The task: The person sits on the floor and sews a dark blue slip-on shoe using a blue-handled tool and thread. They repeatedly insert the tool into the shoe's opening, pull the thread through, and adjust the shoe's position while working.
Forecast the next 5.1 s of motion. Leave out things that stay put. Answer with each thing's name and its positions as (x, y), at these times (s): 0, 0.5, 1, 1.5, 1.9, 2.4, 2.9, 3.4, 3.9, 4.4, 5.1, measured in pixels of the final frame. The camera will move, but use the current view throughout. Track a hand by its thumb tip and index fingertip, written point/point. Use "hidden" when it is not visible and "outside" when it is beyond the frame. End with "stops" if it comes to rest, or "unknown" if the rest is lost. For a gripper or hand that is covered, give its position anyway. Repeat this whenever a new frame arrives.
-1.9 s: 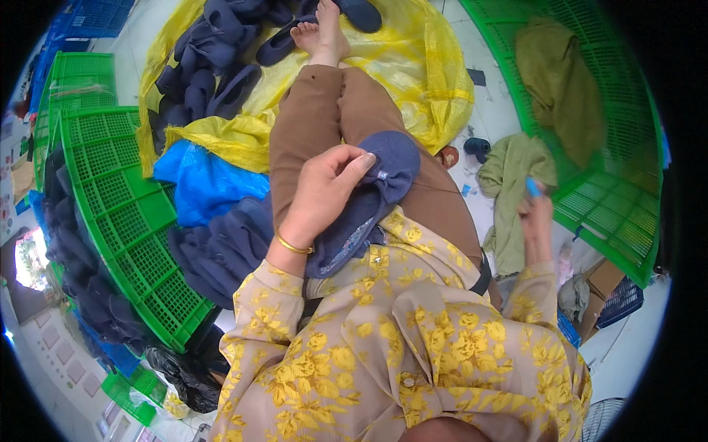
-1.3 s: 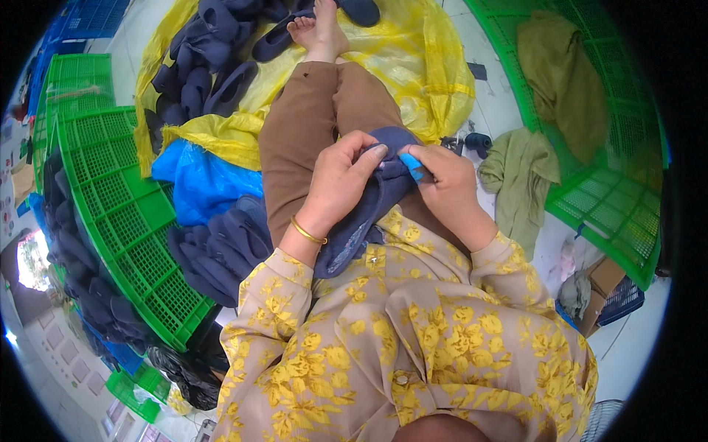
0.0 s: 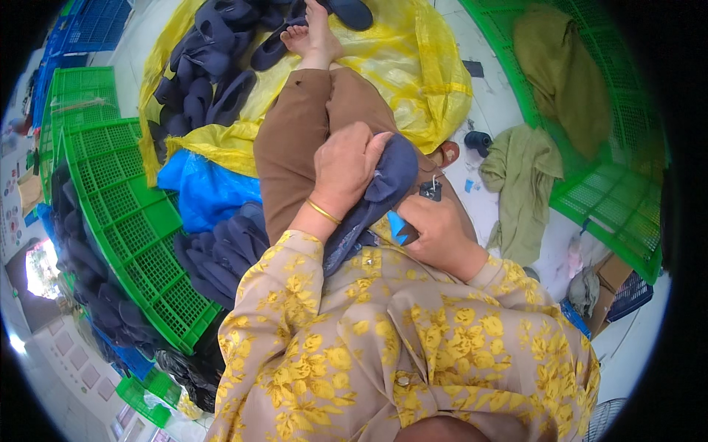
small black thread snips: (407, 233) (426, 213) (422, 225) (481, 178) (420, 191) (413, 173) (421, 185) (409, 158) (406, 173) (412, 189) (402, 184)
left hand: (384, 136)/(367, 142) (382, 192)/(379, 169) (374, 187)/(372, 175) (378, 177)/(371, 173) (365, 175)/(361, 171) (369, 178)/(365, 172) (366, 173)/(366, 170) (370, 177)/(366, 170) (365, 172)/(363, 169) (360, 165)/(365, 164) (360, 163)/(368, 166)
right hand: (399, 230)/(405, 223) (405, 214)/(416, 212) (406, 222)/(415, 222) (460, 182)/(461, 172) (401, 202)/(394, 201) (401, 192)/(394, 198) (400, 199)/(393, 199) (402, 195)/(399, 196) (395, 189)/(394, 188) (397, 190)/(386, 183) (402, 195)/(393, 176)

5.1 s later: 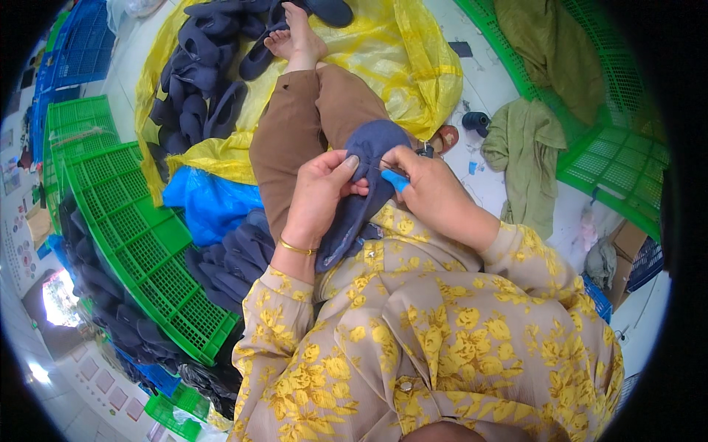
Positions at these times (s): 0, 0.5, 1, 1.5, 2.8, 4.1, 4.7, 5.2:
dark blue slip-on shoe with bow: (365, 190) (360, 190) (358, 195) (371, 181) (375, 179) (381, 169) (375, 174) (361, 197)
small black thread snips: (398, 172) (387, 167) (372, 170) (442, 103) (434, 144) (402, 247) (443, 176) (384, 180)
left hand: (353, 156)/(362, 158) (355, 160)/(363, 160) (360, 165)/(364, 159) (365, 155)/(365, 155) (377, 156)/(366, 158) (367, 182)/(364, 180) (361, 188)/(360, 187) (356, 185)/(355, 184)
right hand: (400, 183)/(388, 165) (388, 181)/(385, 158) (380, 177)/(368, 158) (420, 114)/(410, 96) (391, 143)/(400, 158) (401, 240)/(397, 232) (430, 174)/(421, 154) (403, 178)/(375, 168)

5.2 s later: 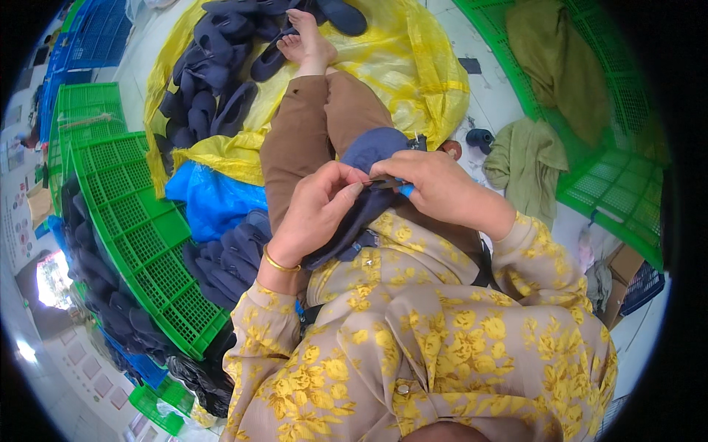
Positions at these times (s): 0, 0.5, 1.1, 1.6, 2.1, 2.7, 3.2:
dark blue slip-on shoe with bow: (362, 199) (363, 202) (366, 167) (366, 190) (364, 187) (369, 181) (370, 188)
small black thread snips: (386, 183) (383, 178) (360, 191) hidden hidden hidden hidden
left hand: (358, 186)/(358, 185) (362, 183)/(363, 183) (364, 188)/(365, 178) (352, 171)/(357, 173) (341, 164)/(339, 160) (366, 174)/(358, 164) (352, 164)/(359, 165)
right hand: (405, 183)/(378, 172) (400, 181)/(390, 175) (374, 191)/(376, 174) (505, 144)/(507, 145) (518, 159)/(519, 153) (539, 170)/(543, 165) (419, 186)/(416, 177)

